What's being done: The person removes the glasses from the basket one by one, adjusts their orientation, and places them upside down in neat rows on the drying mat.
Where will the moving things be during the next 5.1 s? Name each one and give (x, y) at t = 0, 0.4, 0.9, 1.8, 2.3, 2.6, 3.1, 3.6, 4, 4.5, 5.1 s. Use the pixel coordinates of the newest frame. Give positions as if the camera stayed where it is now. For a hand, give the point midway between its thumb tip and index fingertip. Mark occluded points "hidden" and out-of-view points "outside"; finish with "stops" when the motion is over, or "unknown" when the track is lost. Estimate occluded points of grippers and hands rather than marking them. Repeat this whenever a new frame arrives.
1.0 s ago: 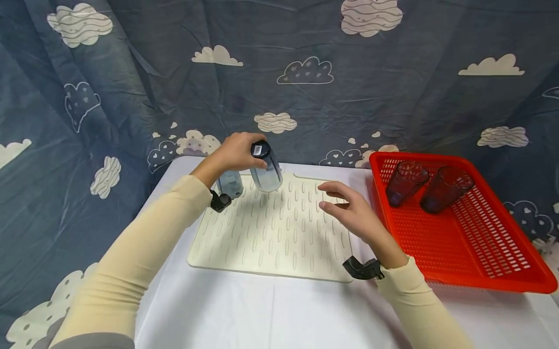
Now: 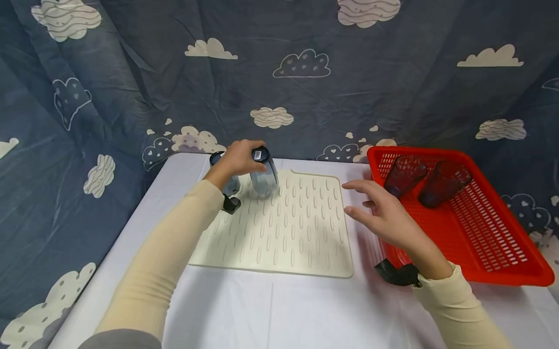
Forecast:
left hand: (275, 156) (277, 161) (279, 164) (275, 162) (268, 166) (269, 182) (270, 194) (272, 197) (275, 195) (289, 197) (299, 195)
right hand: (350, 199) (363, 193) (366, 193) (377, 191) (400, 198) (416, 198) (421, 193) (429, 184) (439, 170) (436, 158) (454, 161)

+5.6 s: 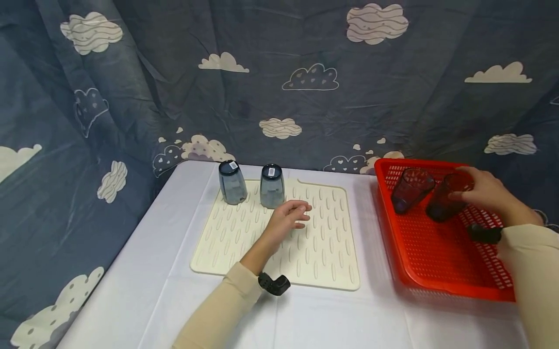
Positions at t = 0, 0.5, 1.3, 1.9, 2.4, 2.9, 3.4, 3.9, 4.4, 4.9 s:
blue-gray translucent glass: (451, 196) (448, 197) (448, 197) (452, 197) (479, 185) (473, 177) (461, 163) (408, 173) (370, 190) (339, 204)
left hand: (315, 205) (326, 209) (339, 217) (336, 220) (334, 220) (329, 219) (328, 220) (321, 220) (316, 218) (304, 209)
right hand: (460, 182) (458, 183) (459, 184) (470, 183) (497, 170) unknown

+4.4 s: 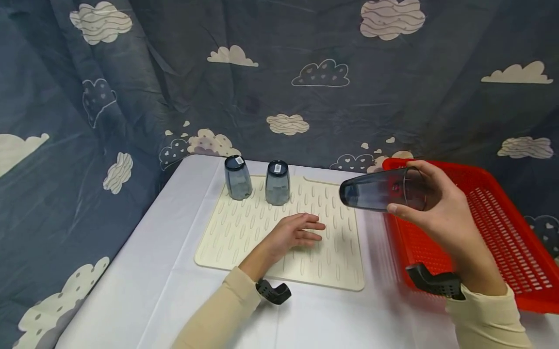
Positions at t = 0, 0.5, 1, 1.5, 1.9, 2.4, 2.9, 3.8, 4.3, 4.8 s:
blue-gray translucent glass: (388, 191) (345, 205) (319, 217) (316, 218) (316, 219) (315, 213) (319, 207) (331, 193) (339, 185) (332, 179)
left hand: (322, 217) (310, 208) (308, 212) (306, 216) (308, 215) (305, 203) (315, 193) (334, 177) (347, 171) (343, 166)
right hand: (402, 185) (361, 201) (334, 214) (330, 216) (336, 216) (340, 220) (342, 220) (347, 207) (353, 202) (368, 199)

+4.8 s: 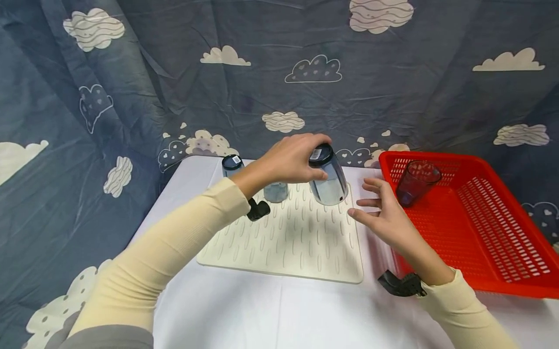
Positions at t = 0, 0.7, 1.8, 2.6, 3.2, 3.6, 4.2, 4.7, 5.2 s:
blue-gray translucent glass: (327, 174) (313, 172) (311, 189) (312, 184) stops
left hand: (336, 161) (325, 161) (326, 175) (326, 171) (325, 171) (328, 171) (329, 171) (327, 170) (326, 167)
right hand: (363, 193) (393, 184) (408, 183) unknown

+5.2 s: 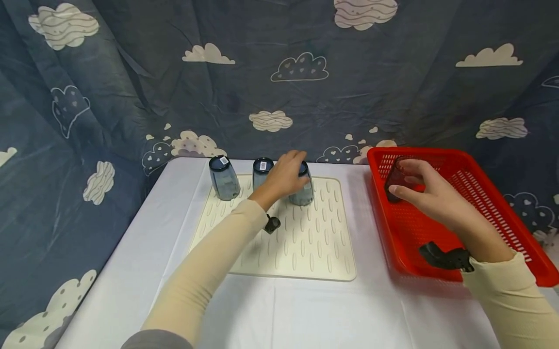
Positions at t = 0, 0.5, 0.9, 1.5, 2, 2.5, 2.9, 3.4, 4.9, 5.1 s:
blue-gray translucent glass: (401, 178) (401, 178) (401, 178) (401, 178) (403, 180) (401, 179) (402, 180) (414, 179) (343, 176) (321, 184)
left hand: (315, 166) (301, 171) (269, 182) (236, 208) (234, 216) (238, 220) (239, 222) (238, 221) (261, 218) (262, 218)
right hand: (400, 175) (405, 170) (406, 165) (412, 155) (414, 160) (408, 168) (408, 169) (423, 166) (360, 166) (338, 173)

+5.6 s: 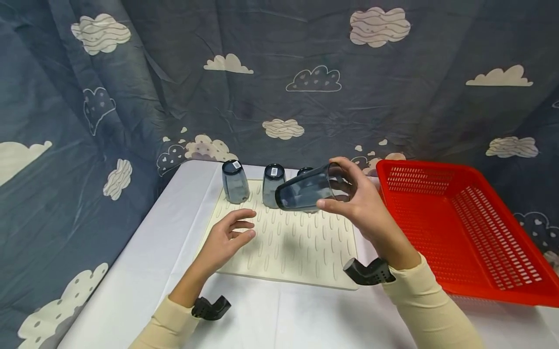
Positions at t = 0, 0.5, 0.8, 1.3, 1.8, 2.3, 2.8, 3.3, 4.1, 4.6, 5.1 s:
blue-gray translucent glass: (314, 189) (299, 192) (289, 199) (282, 210) (283, 215) (287, 211) (291, 206) (291, 205) (293, 201) (295, 200) (270, 199)
left hand: (264, 221) (264, 220) (266, 219) (272, 222) (272, 224) (271, 216) (272, 200) (273, 198) (293, 189) (297, 185) (274, 185)
right hand: (329, 182) (314, 185) (304, 193) (296, 204) (300, 208) (309, 207) (315, 209) (313, 208) (308, 211) (306, 210) (298, 209)

